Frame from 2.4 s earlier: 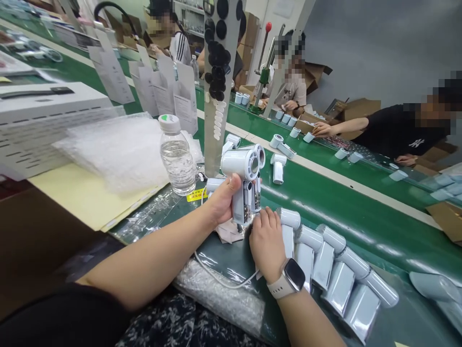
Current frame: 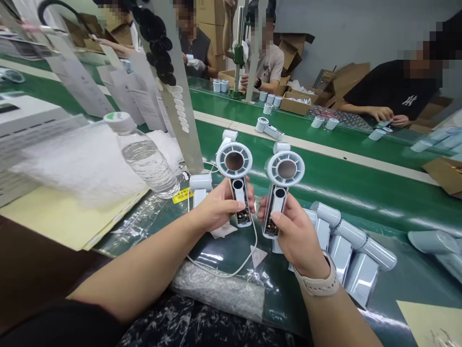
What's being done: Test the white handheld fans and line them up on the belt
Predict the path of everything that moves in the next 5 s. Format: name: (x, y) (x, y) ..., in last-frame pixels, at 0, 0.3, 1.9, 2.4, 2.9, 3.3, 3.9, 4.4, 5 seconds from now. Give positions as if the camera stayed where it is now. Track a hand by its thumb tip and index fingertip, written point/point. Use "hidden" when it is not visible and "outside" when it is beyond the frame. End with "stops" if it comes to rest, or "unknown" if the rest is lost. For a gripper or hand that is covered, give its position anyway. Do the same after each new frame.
white handheld fan: (238, 183) (239, 183) (243, 187) (242, 190) (251, 193) (238, 194) (241, 188) (231, 169) (238, 174)
white handheld fan: (280, 191) (275, 195) (280, 197) (279, 202) (282, 200) (278, 204) (279, 204) (243, 224) (264, 204)
left hand: (248, 204)/(250, 185) (249, 207)/(251, 188) (253, 199)/(252, 192) (243, 183)/(245, 184) (252, 201)/(253, 184) (251, 195)/(251, 195) (238, 189)/(244, 180) (234, 170)/(230, 164) (240, 172)/(232, 170)
right hand: (271, 208)/(269, 197) (265, 212)/(266, 195) (274, 204)/(268, 204) (290, 191)/(267, 198) (292, 192)/(276, 188) (284, 199)/(277, 194) (279, 205)/(280, 192) (230, 238)/(235, 217) (249, 222)/(255, 202)

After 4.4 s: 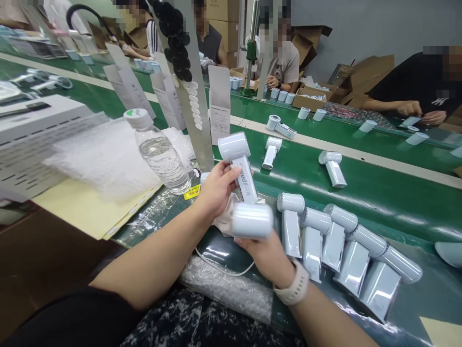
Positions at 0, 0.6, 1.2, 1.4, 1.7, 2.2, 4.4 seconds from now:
white handheld fan: (240, 168) (246, 173) (265, 189) (263, 189) (237, 168) (248, 174) (226, 183)
white handheld fan: (252, 224) (273, 204) (301, 205) (300, 205) (247, 252) (290, 206) (374, 235)
left hand: (243, 169)/(239, 163) (250, 171)/(240, 168) (253, 183)/(255, 181) (253, 182)/(254, 180) (232, 157)/(230, 161) (242, 165)/(241, 170) (259, 207)/(247, 194)
right hand: (238, 237)/(244, 216) (259, 222)/(264, 202) (311, 198)/(293, 197) (310, 206)/(300, 196) (225, 257)/(233, 249) (282, 212)/(278, 204) (336, 237)/(326, 213)

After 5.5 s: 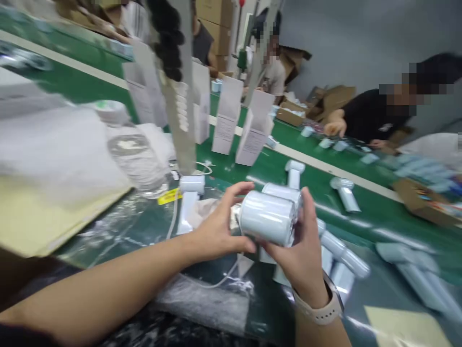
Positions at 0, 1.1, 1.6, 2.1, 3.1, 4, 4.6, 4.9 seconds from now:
white handheld fan: (266, 222) hidden (391, 269) stops
white handheld fan: (283, 200) hidden (410, 269) stops
white handheld fan: (345, 193) (348, 191) (321, 181) (303, 191) (248, 189) (225, 185) (230, 189) (233, 189)
white handheld fan: (294, 173) (294, 173) (300, 176) hidden (223, 185) (216, 188) (213, 187) (209, 186)
white charging cable: (202, 285) (202, 285) (202, 285) (202, 285) (211, 286) (193, 317) (201, 320) (197, 309)
left hand: (262, 248)/(251, 185) (249, 226)/(255, 203) (252, 244)/(261, 222) (262, 247)/(264, 218) (213, 172)/(236, 182) (197, 183)/(225, 199) (190, 171)/(222, 196) (187, 174)/(222, 197)
right hand: (264, 230)/(306, 189) (338, 196)/(341, 194) (301, 189)/(305, 187) (305, 198)/(294, 202) (241, 230)/(232, 229) (228, 231)/(229, 253) (227, 237)/(222, 251) (237, 228)/(233, 251)

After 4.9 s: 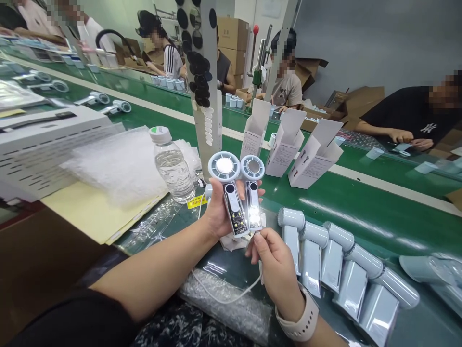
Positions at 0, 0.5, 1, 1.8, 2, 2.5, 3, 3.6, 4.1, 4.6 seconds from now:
white handheld fan: (253, 191) (251, 189) (281, 226) stops
white handheld fan: (230, 192) (231, 192) (258, 226) (264, 225) (261, 224) (263, 227) stops
white charging cable: (222, 301) (226, 307) (232, 290) stops
left hand: (214, 180)/(242, 201) (215, 177)/(244, 191) (247, 211)/(265, 237) (256, 213)/(279, 233) (252, 208)/(269, 235) (256, 216)/(275, 235) (255, 215)/(268, 233) (258, 221)/(278, 233) (254, 211)/(273, 231) (253, 209)/(272, 234)
right hand: (256, 230)/(253, 252) (261, 233)/(255, 249) (285, 222)/(287, 218) (279, 224)/(283, 220) (284, 221)/(282, 219) (277, 224)/(282, 221) (275, 230)/(282, 220) (271, 234)/(281, 221) (278, 231)/(279, 218) (274, 233)/(277, 219)

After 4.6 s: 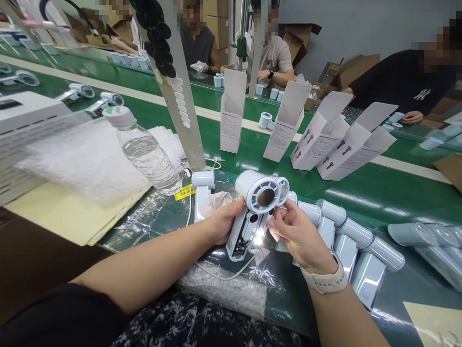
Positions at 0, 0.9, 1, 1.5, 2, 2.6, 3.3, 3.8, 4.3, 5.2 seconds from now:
white handheld fan: (270, 213) (268, 211) (268, 211) (269, 217) (268, 214) (269, 214) (258, 199) (260, 201) (290, 194) (286, 198)
white handheld fan: (248, 213) (246, 210) (244, 209) (248, 215) (244, 213) (245, 212) (240, 198) (241, 204) (245, 199) (252, 191)
left hand: (239, 195)/(262, 219) (237, 190)/(255, 219) (236, 189)/(255, 218) (239, 193)/(257, 221) (238, 189)/(258, 209) (234, 190)/(257, 217) (223, 176)/(249, 203) (228, 184)/(256, 208) unknown
right hand: (263, 218)/(267, 203) (267, 209)/(271, 203) (269, 209)/(272, 203) (265, 212)/(270, 202) (268, 213)/(271, 201) (268, 214)/(270, 200) (304, 197)/(305, 215) (330, 191)/(331, 195) (267, 220)/(270, 199) (280, 211)/(276, 202)

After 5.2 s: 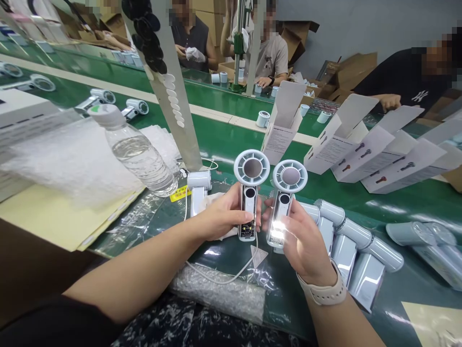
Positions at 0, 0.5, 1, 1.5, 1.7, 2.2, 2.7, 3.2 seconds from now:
white handheld fan: (284, 200) (285, 205) (288, 204) (290, 208) (288, 207) (285, 205) (284, 207) (297, 214)
left hand: (256, 217)/(257, 195) (252, 204)/(252, 191) (258, 207)/(254, 197) (260, 205)/(253, 194) (249, 185)/(246, 189) (252, 202)/(255, 187) (244, 183)/(258, 203) (253, 195)/(261, 192)
right hand: (278, 214)/(274, 204) (279, 212)/(273, 208) (282, 211)/(275, 207) (291, 202)/(278, 209) (302, 197)/(277, 201) (298, 200)/(282, 197) (292, 208)/(281, 202) (309, 205)/(291, 207)

